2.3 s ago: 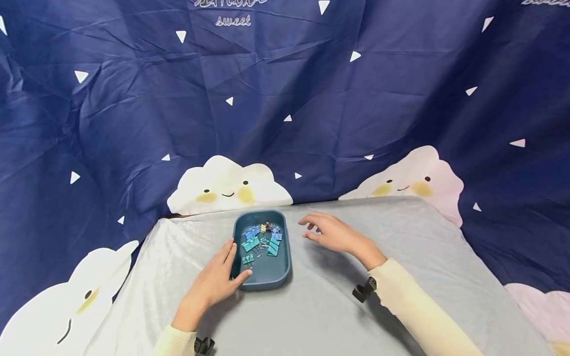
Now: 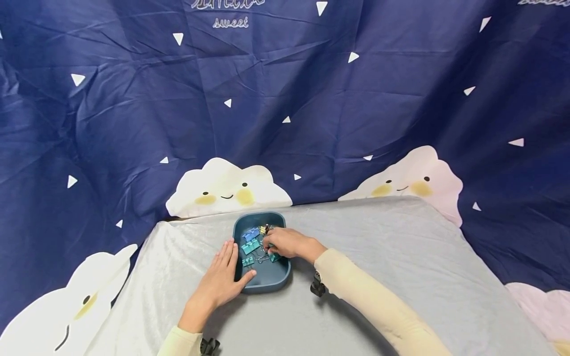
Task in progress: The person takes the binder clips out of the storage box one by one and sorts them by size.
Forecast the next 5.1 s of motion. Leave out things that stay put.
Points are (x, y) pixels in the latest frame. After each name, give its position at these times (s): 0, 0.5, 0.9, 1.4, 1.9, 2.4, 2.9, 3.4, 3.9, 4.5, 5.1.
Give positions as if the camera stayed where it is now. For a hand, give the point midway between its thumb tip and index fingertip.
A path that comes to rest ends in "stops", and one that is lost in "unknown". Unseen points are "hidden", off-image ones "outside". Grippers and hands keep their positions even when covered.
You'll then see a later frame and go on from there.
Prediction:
large teal binder clip: (273, 257) (270, 254) (268, 252) (268, 247) (277, 239) (295, 229) (311, 223) (319, 223) (321, 226) stops
right hand: (274, 253) (274, 251) (274, 249) (274, 242) (285, 234) (305, 225) (322, 218) (330, 219) (332, 223) stops

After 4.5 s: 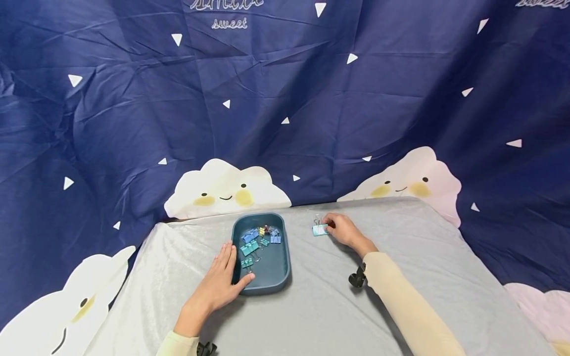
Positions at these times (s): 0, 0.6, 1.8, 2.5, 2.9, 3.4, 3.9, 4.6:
large teal binder clip: (249, 248) (249, 248) (249, 248) (249, 248) (249, 248) (249, 248) (248, 252) (261, 262)
right hand: (331, 226) (332, 225) (305, 223) (276, 226) (259, 233) (252, 243) (253, 254) (263, 259)

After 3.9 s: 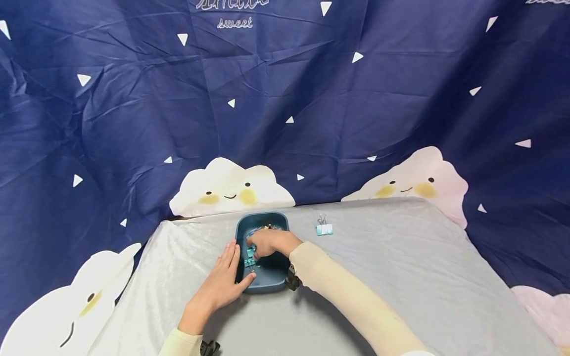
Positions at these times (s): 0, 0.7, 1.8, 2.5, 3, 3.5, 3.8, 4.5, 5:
large teal binder clip: (252, 250) (265, 261) (261, 258) (264, 253) (268, 249) (277, 242) (282, 239) (303, 226) (320, 220)
right hand: (257, 252) (267, 258) (265, 252) (269, 244) (275, 240) (283, 234) (291, 231) (311, 220) (330, 214)

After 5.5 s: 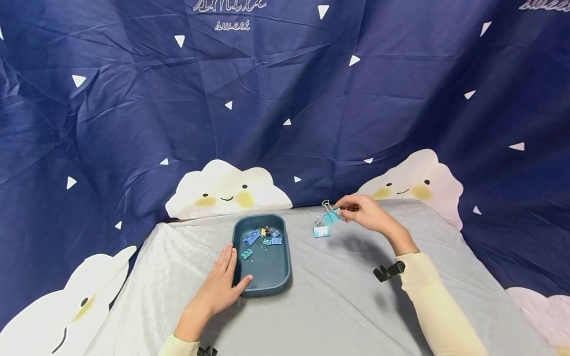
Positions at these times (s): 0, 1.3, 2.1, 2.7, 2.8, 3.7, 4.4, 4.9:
large teal binder clip: (331, 217) (346, 219) (347, 228) stops
right hand: (343, 211) (359, 215) (358, 222) (357, 225) (357, 225) (358, 224) (362, 222) (353, 220)

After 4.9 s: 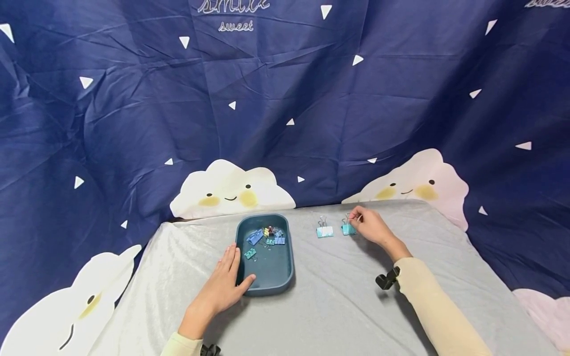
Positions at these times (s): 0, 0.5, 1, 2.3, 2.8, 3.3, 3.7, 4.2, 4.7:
right hand: (356, 220) (338, 219) (319, 219) (279, 223) (272, 224) (267, 223) (260, 228) (264, 235) (265, 235)

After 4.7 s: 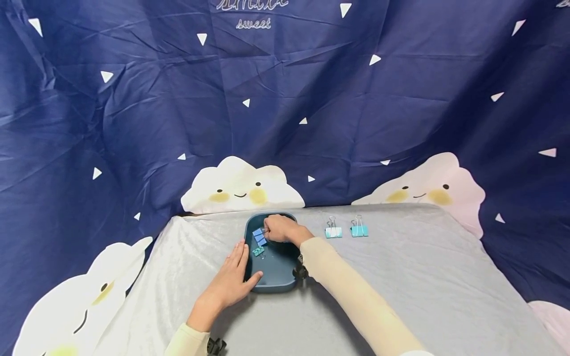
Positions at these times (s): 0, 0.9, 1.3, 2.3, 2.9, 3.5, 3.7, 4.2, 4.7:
medium blue binder clip: (259, 236) (264, 241) (265, 236) (273, 231) (274, 225) (278, 221) (282, 221) (288, 219) (295, 218)
right hand: (274, 234) (271, 233) (276, 235) (275, 227) (281, 224) (286, 217) (289, 215) (296, 213) (304, 213)

